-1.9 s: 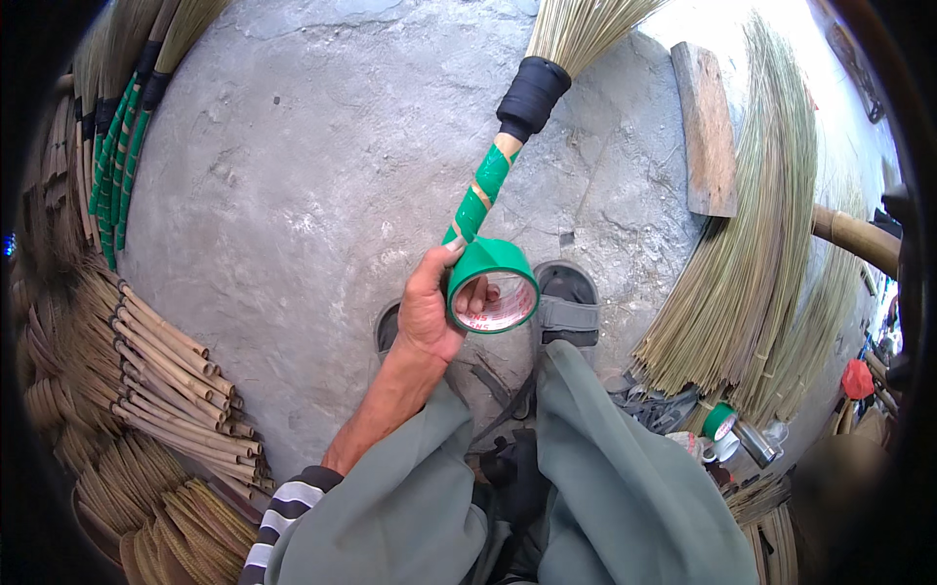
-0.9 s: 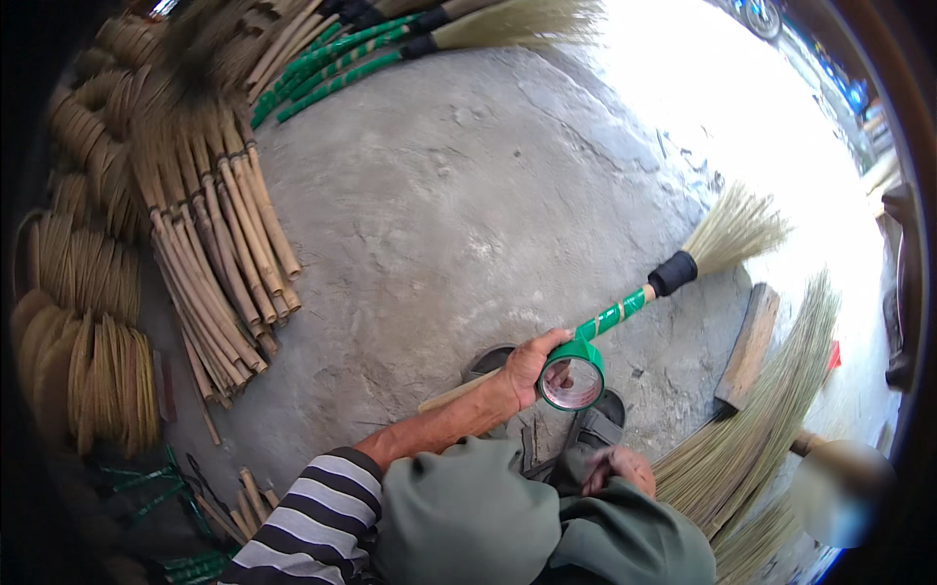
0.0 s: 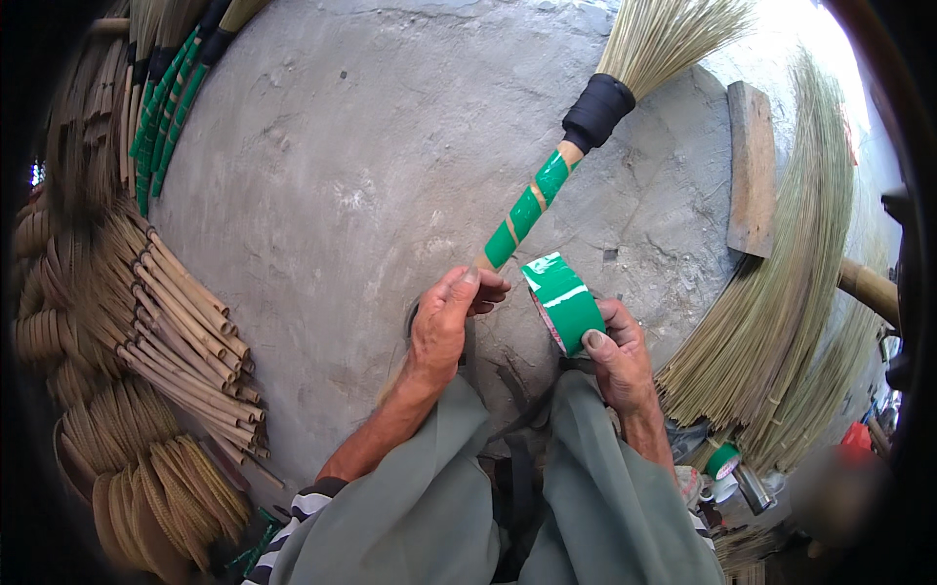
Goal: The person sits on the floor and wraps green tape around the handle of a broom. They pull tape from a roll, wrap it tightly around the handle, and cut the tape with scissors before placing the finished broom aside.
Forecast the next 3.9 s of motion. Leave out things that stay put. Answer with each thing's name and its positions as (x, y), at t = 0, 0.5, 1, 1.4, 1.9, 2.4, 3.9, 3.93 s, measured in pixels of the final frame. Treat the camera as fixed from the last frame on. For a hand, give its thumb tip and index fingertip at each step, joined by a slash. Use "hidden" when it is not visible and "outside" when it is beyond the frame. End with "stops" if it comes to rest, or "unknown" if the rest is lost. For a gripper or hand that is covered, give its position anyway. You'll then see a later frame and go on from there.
grass broom with green-taped handle: (526, 214) (526, 211) (546, 162) (556, 164) (558, 166) (557, 166) (554, 159) (556, 159)
roll of green tape: (565, 307) (547, 311) (568, 279) (564, 277) (550, 283) (554, 273) (562, 241) (564, 242)
left hand: (474, 271)/(499, 279) (494, 288)/(472, 252) (518, 240)/(501, 209) (508, 247)/(511, 229) (524, 261)/(520, 248) (526, 250)/(522, 248) (537, 202)/(514, 183) (539, 202)/(515, 181)
right hand: (587, 332)/(577, 318) (565, 334)/(560, 326) (585, 310)/(580, 298) (581, 312)/(573, 294) (562, 317)/(559, 300) (557, 284)/(559, 285) (564, 238)/(567, 254) (564, 240)/(567, 255)

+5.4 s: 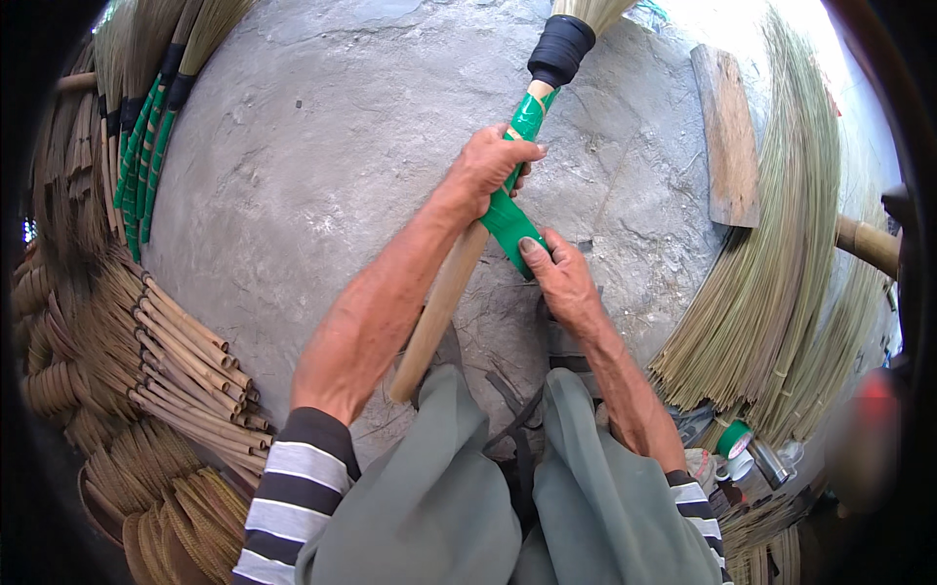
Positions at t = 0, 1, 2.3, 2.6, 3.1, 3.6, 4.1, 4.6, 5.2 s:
grass broom with green-taped handle: (518, 137) (504, 134) (497, 151) (502, 144) (494, 148) (495, 153) (495, 154) (502, 138) (487, 136)
roll of green tape: (524, 244) (503, 271) (492, 290) (497, 281) (494, 291) (483, 306) (486, 312) (482, 298) (483, 305)
left hand: (546, 148)/(527, 146) (527, 125)/(520, 142) (529, 151)/(510, 162) (524, 129)/(519, 150) (515, 134)/(510, 154) (515, 150)/(508, 169) (500, 149)/(508, 171) (519, 172)/(500, 181) (492, 160)/(492, 174)
right hand: (518, 240)/(520, 249) (490, 232)/(490, 263) (473, 264)/(494, 289) (480, 259)/(491, 279) (473, 260)/(487, 283) (464, 279)/(474, 301) (462, 285)/(474, 303) (465, 284)/(482, 301) (459, 289)/(482, 307)

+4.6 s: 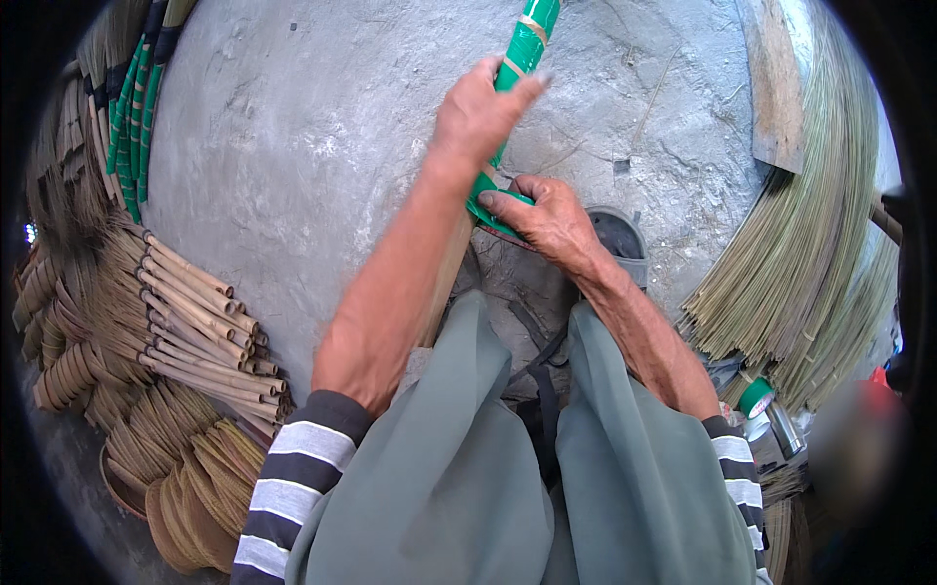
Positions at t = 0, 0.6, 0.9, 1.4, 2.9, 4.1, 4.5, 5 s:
grass broom with green-taped handle: (529, 41) (512, 36) (515, 39) (519, 40) (495, 45) (503, 45) (537, 44) (524, 34)
roll of green tape: (507, 218) (507, 226) (511, 234) (504, 229) (508, 242) (518, 251) stops
left hand: (550, 77)/(526, 89) (519, 60)/(517, 80) (520, 60)/(526, 90) (526, 73)/(517, 102) (503, 64)/(517, 97) (529, 96)/(502, 92) (543, 99)/(517, 95) (521, 74)/(522, 107)
right hand: (487, 202)/(506, 222) (481, 207)/(506, 229) (484, 209)/(499, 231) (483, 218)/(512, 239) (479, 218)/(501, 237) (490, 225)/(505, 247) (493, 222)/(517, 245) (491, 214)/(506, 239)

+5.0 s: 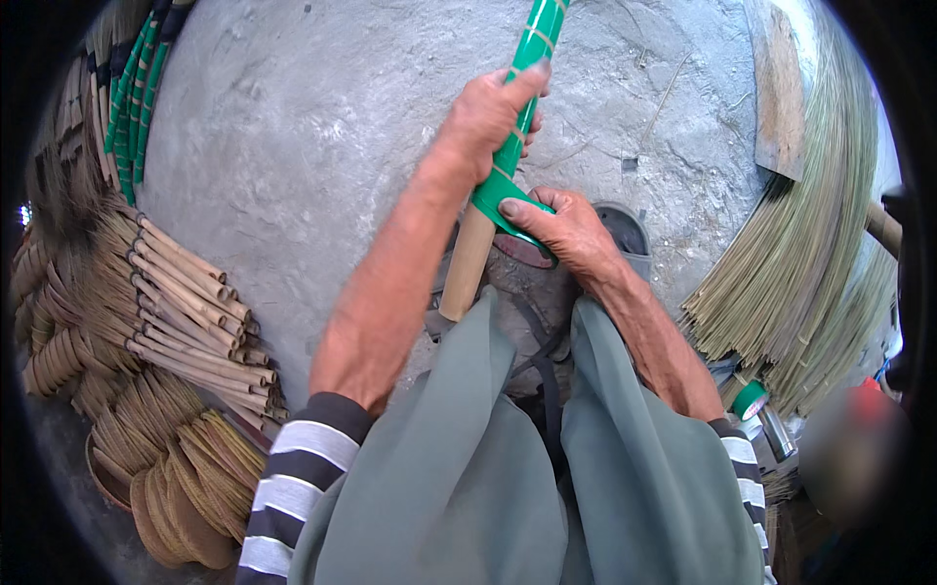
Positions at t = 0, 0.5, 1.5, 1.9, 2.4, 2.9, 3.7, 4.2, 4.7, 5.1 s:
grass broom with green-taped handle: (543, 29) (518, 29) (514, 38) (538, 34) (561, 20) (563, 25) (557, 25) (530, 31) (522, 24) (513, 26)
roll of green tape: (527, 235) (522, 242) (524, 254) (514, 256) (522, 238) (507, 244) (528, 228) (518, 242) stops
left hand: (539, 67)/(535, 101) (531, 58)/(532, 94) (538, 83)/(532, 106) (555, 115)/(531, 126) (556, 67)/(544, 73) (550, 92)/(538, 116) (547, 84)/(543, 90) (531, 87)/(527, 116) (535, 93)/(527, 107) (538, 109)/(524, 121)
right hand: (502, 203)/(514, 230) (495, 214)/(506, 238) (494, 229)/(514, 253) (491, 242)/(525, 260) (500, 221)/(517, 243) (486, 230)/(513, 250) (503, 211)/(522, 233) (489, 221)/(521, 241) (494, 234)/(531, 249) (502, 235)/(541, 250)

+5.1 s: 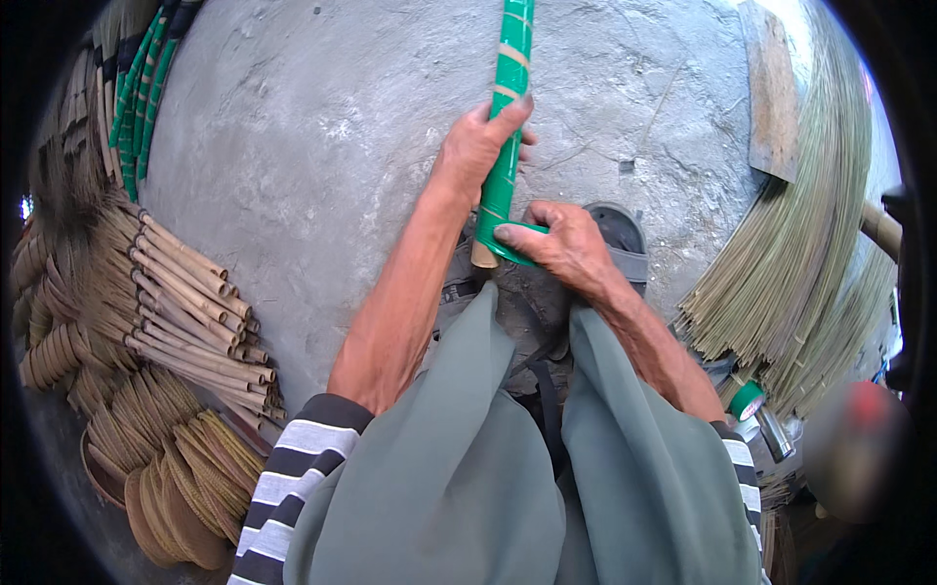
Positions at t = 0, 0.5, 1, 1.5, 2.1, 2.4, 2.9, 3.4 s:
grass broom with green-taped handle: (517, 32) (509, 42) (576, 50) (551, 32) (541, 41) (537, 40) (524, 47) (523, 48)
roll of green tape: (523, 244) (517, 259) (536, 270) (521, 229) (514, 249) (515, 257) (505, 261) (507, 260)
left hand: (539, 111)/(525, 124) (534, 126)/(520, 126) (577, 139)/(553, 125) (541, 96)/(533, 128) (526, 136)/(516, 143) (529, 133)/(520, 156) (528, 155)/(516, 165) (524, 154)/(509, 163)
right hand: (503, 233)/(541, 248) (492, 246)/(542, 259) (511, 252)/(550, 265) (499, 231)/(529, 238) (495, 258)/(522, 255) (491, 264)/(523, 267) (487, 249)/(519, 252) (493, 268)/(518, 268)

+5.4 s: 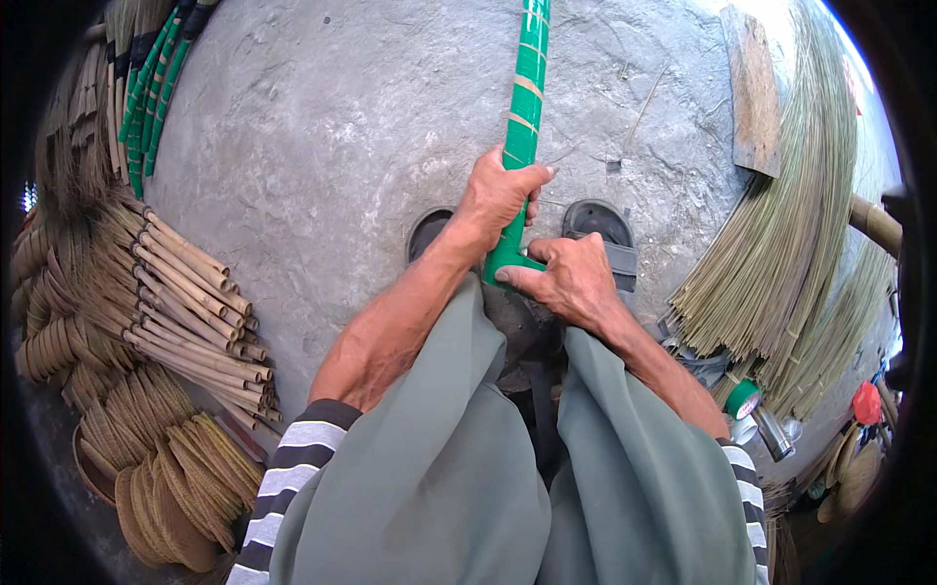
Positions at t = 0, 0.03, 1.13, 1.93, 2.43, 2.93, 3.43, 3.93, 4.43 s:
grass broom with green-taped handle: (530, 66) (528, 65) (549, 61) (560, 57) (604, 65) (616, 62) (632, 65) stops
roll of green tape: (524, 269) (525, 269) (545, 268) (543, 253) (583, 265) (623, 280) (659, 278) (668, 276) (667, 273)
scissors with dark wrapped handles: hidden hidden (636, 399) (637, 398) (631, 399) (678, 394) (699, 339) (682, 388) (676, 364)
left hand: (549, 167)/(531, 170) (551, 167)/(533, 170) (553, 154)/(543, 161) (547, 167)/(538, 180) (590, 172)/(571, 210) (623, 188)/(618, 238) (650, 193)/(643, 227) (653, 201)/(646, 230) (651, 201)/(643, 229)
right hand: (500, 277)/(542, 281) (504, 277)/(546, 282) (715, 371)/(715, 375) (627, 417)/(643, 408) (621, 417)/(635, 408) (661, 405)/(657, 401) (684, 365)/(674, 361) (690, 412)/(649, 402) (682, 377)/(648, 386)

